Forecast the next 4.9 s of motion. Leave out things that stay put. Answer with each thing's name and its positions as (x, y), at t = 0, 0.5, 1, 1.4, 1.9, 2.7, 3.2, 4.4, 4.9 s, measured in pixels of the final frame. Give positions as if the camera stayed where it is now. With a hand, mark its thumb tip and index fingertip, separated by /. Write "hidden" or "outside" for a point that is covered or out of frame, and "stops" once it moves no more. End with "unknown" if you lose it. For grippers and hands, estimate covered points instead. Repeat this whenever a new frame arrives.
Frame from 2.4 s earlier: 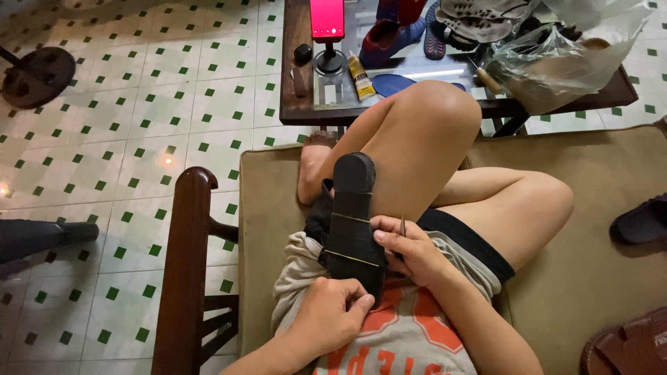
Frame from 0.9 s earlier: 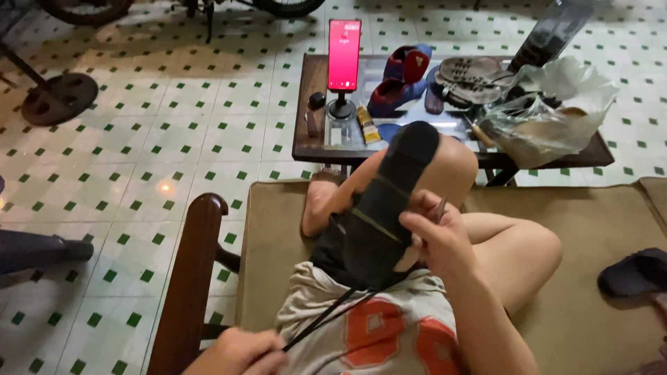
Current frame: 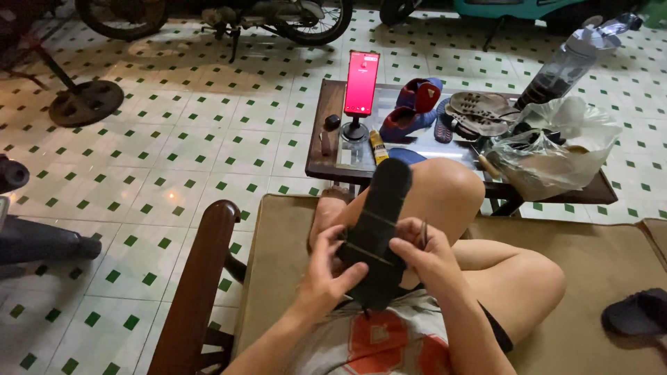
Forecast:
black sandal with rubber bands: (377, 234) (383, 253) (361, 259) (348, 258) (376, 272) (372, 269) (375, 269) stops
small metal tweezers: (423, 233) (454, 278) hidden hidden hidden hidden hidden hidden hidden
left hand: (360, 265)/(342, 229) (381, 271)/(362, 255) (355, 286)/(338, 263) (368, 306)/(360, 298) (389, 342)/(387, 313) (383, 326)/(377, 323) (379, 305)/(378, 303) (384, 304)/(371, 314) (395, 308)/(366, 318)
right hand: (394, 239)/(392, 233) (423, 272)/(407, 255) (389, 308)/(380, 288) (374, 308)/(369, 288) (398, 324)/(395, 304) (393, 320)/(398, 312) (392, 317)/(400, 311) (394, 320)/(404, 314) (388, 327)/(395, 304)

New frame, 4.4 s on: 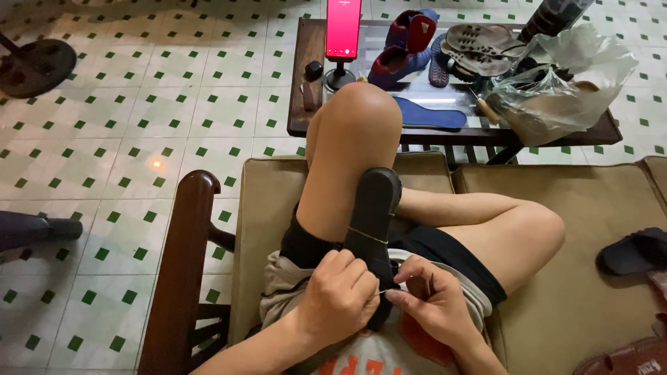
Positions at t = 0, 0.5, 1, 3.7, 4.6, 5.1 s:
black sandal with rubber bands: (370, 242) (370, 244) (371, 245) (270, 192) (267, 207) (272, 204)
small metal tweezers: hidden hidden hidden hidden (305, 277) (309, 292)
needle with black thread: hidden hidden hidden (323, 234) (367, 265) (395, 285)
left hand: (376, 280)/(363, 293) (389, 285)/(358, 297) (392, 285)/(360, 298) (302, 220)/(279, 245) (301, 232)/(285, 254) (306, 230)/(287, 255)
right hand: (388, 292)/(399, 285) (383, 301)/(389, 276) (396, 289)/(400, 291) (503, 303)/(499, 278) (313, 245)/(310, 240) (322, 266)/(315, 255)

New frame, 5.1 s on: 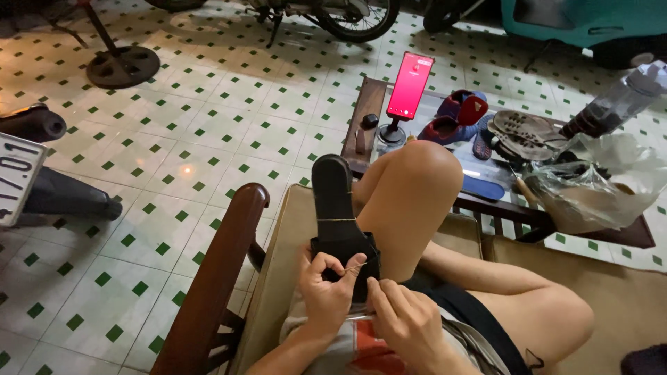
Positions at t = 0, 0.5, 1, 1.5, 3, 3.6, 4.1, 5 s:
black sandal with rubber bands: (339, 227) (379, 261) (363, 262) (400, 270) (440, 285) (401, 269) stops
small metal tweezers: (360, 315) (384, 351) (390, 355) outside (489, 305) hidden hidden (414, 371)
needle with black thread: (459, 321) (457, 322) (462, 317) (464, 318) (526, 348) (526, 348) (509, 344) (475, 329)
left hand: (362, 258)/(340, 277) (392, 292)/(370, 306) (382, 299)/(372, 308) (412, 321)/(407, 325) (436, 349)/(426, 338) (398, 320)/(396, 315) stops
right hand: (376, 293)/(370, 281) (406, 336)/(399, 323) (410, 339)/(402, 327) (424, 366)/(417, 352) (446, 299)/(450, 308) (428, 303)/(426, 293) (412, 327)/(412, 318) (425, 347)/(419, 333)

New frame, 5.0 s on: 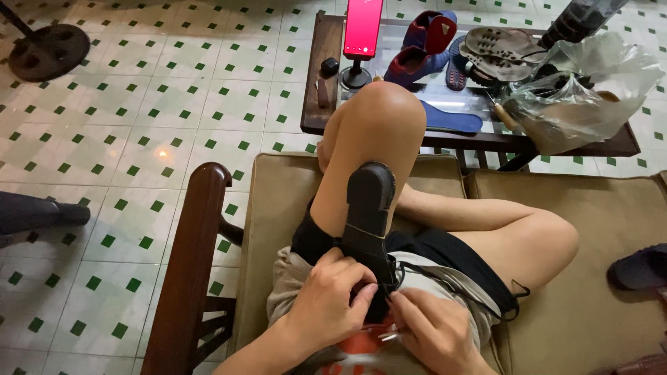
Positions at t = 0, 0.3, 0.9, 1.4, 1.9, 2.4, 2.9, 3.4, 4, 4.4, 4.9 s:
small metal tweezers: (391, 335) (389, 366) (382, 367) outside (410, 311) (404, 291) (395, 286) (390, 286) (389, 280) (417, 288) (384, 273)
needle with black thread: (453, 279) (452, 279) (449, 281) (448, 279) (449, 274) (451, 271) (435, 271) (414, 269) (405, 268) hidden hidden
left hand: (371, 286)/(369, 284) (371, 288)/(367, 289) (379, 307)/(372, 298) (371, 299)/(364, 297) (375, 285)/(356, 298) (373, 281)/(360, 291) (373, 282)/(359, 293) (370, 283)/(359, 291) (370, 283)/(363, 282) (369, 281)/(363, 284) (376, 278)/(357, 279)
right hand: (401, 310)/(393, 296) (384, 325)/(391, 319) (392, 340)/(379, 321) (392, 335)/(383, 317) (400, 313)/(400, 289) (413, 302)/(407, 280) (412, 297)/(403, 279) (417, 296)/(405, 287) (411, 279)/(410, 284) (419, 279)/(400, 265) (377, 285)/(370, 284)

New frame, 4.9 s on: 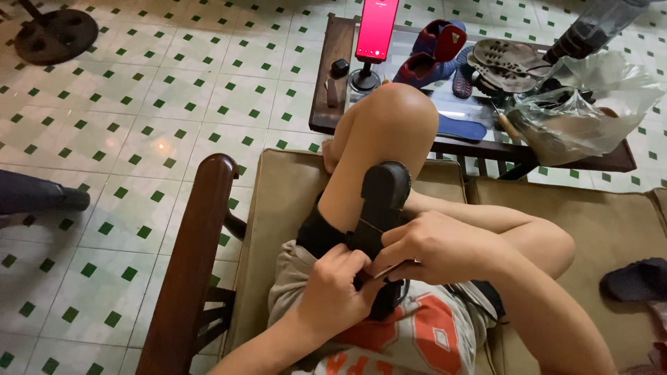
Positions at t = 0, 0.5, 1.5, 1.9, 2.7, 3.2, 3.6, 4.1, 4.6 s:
black sandal with rubber bands: (377, 227) (376, 229) (375, 221) (379, 195) (379, 289) (381, 264) (378, 240) (380, 238) (360, 212)
small metal tweezers: (392, 270) (382, 281) (371, 272) (357, 269) (315, 268) (300, 247) (272, 180) outside (393, 135)
needle with black thread: hidden hidden (459, 308) (418, 307) (426, 313) (418, 284) (364, 235) (434, 121) hidden
left hand: (382, 275)/(364, 275) (397, 278)/(364, 278) (379, 278)/(366, 270) (386, 291)/(373, 281) (385, 282)/(380, 266) (387, 282)/(378, 285) (385, 282)/(377, 284) (385, 279)/(379, 281) (371, 248)/(376, 250)
right hand: (384, 281)/(377, 280) (395, 281)/(403, 271) (384, 291)/(398, 279) (369, 275)/(382, 269) (348, 249)/(343, 247) (321, 216)/(335, 217) (294, 142)/(328, 134) (394, 4)/outside (586, 229)/(569, 217)

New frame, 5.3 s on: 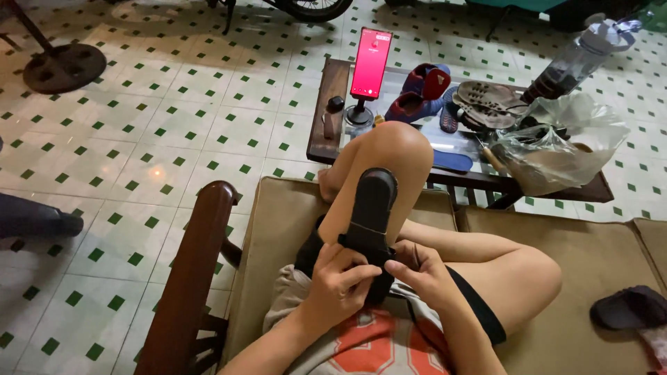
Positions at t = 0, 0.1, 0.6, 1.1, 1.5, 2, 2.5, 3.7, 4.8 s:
small metal tweezers: (416, 255) (416, 253) (411, 258) (407, 262) hidden hidden hidden (401, 278) (395, 265)
left hand: (370, 268)/(380, 271) (365, 266)/(378, 269) (366, 269)/(380, 266) (370, 281)/(379, 280) (365, 277)/(374, 277) (366, 278)/(373, 275) (360, 269)/(369, 261) (367, 264)/(363, 280) (352, 272)/(364, 259)
right hand: (389, 264)/(382, 256) (390, 263)/(383, 255) (394, 269)/(392, 262) (393, 279)/(389, 273) (387, 274)/(389, 276) (387, 267)/(388, 259) (375, 273)/(382, 267) (382, 278)/(384, 274) (373, 273)/(376, 265)

